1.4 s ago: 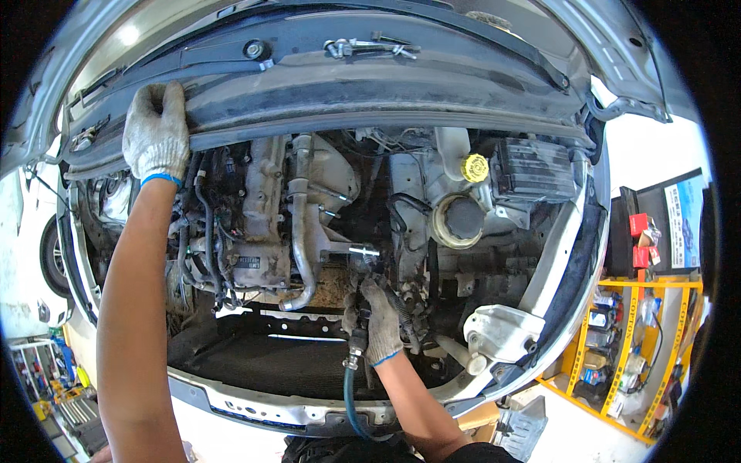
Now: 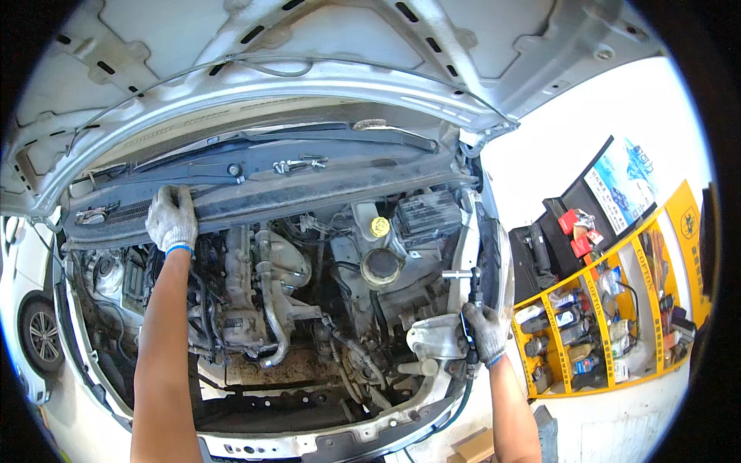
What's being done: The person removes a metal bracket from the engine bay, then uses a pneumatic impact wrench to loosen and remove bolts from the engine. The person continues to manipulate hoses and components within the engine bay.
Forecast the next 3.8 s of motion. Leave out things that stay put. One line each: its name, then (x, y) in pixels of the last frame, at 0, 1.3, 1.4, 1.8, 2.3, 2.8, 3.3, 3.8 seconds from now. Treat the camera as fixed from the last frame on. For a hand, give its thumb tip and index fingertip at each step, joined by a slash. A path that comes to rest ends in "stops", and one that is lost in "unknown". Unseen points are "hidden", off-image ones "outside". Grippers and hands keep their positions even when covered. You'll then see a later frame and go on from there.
long steel bolt: (296, 163) (296, 163) (296, 163) (317, 158) (305, 147) (231, 219) (289, 183) (306, 166)
left hand: (183, 187)/(175, 193) (314, 149)/(313, 143) (301, 145)/(302, 137) (306, 160)/(316, 153) (297, 160)/(297, 149) (219, 241)/(227, 217) (286, 192)/(286, 177) (294, 265)/(286, 245)
right hand: (466, 306)/(465, 318) (459, 304)/(459, 318) (459, 304)/(459, 318) (458, 305)/(459, 318) (459, 305)/(459, 319) (458, 302)/(457, 315) (457, 302)/(455, 316) (454, 303)/(451, 311)

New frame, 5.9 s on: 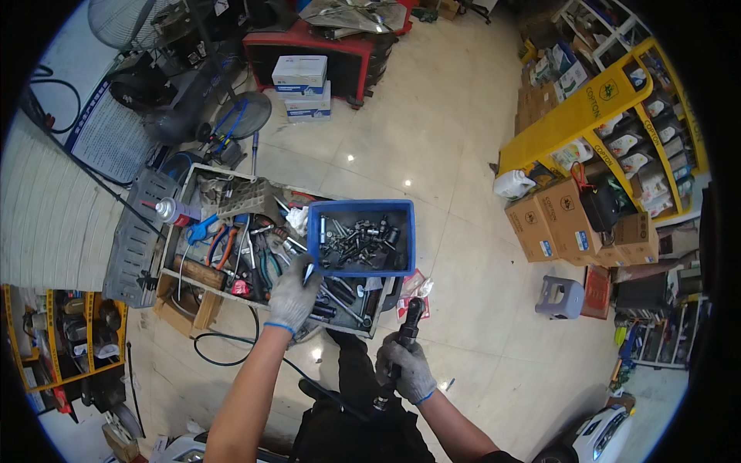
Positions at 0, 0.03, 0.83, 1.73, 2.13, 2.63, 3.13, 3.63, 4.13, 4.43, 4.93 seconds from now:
pneumatic ratchet wrench with air hose: (403, 344) (405, 342) (391, 327) outside hidden hidden outside outside outside outside outside
left hand: (316, 276)/(306, 265) (324, 268)/(313, 257) (320, 248)/(314, 244) outside outside unknown
right hand: (385, 350)/(384, 350) (390, 345)/(389, 347) (373, 341)/(373, 341) outside outside outside outside outside outside outside outside

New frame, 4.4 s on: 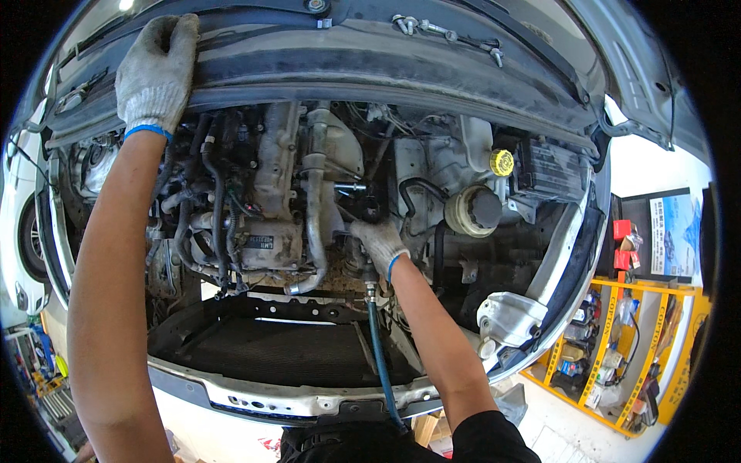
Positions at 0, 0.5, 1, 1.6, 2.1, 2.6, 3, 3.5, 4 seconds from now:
pneumatic ratchet wrench with air hose: (370, 225) (374, 238) (373, 210) (443, 317) (587, 266) (583, 262) (565, 293) hidden hidden
chrome deep socket: (346, 186) (351, 184) (355, 166) (421, 250) (576, 218) (573, 223) (556, 254) hidden hidden
left hand: (193, 19)/(178, 24) (191, 22)/(174, 28) (180, 33)/(174, 33) (189, 27)/(177, 30) (195, 20)/(178, 25) (200, 19)/(185, 28) (204, 13)/(193, 28) (168, 240)/(164, 230) (183, 249)/(195, 236)
right hand: (352, 225)/(353, 232) (376, 220)/(355, 234) (374, 205)/(354, 207) (419, 299)/(407, 296) (573, 253)/(577, 250) (575, 254)/(592, 250) (297, 316)/(304, 285) (281, 394)/(289, 372) (284, 395)/(293, 375)

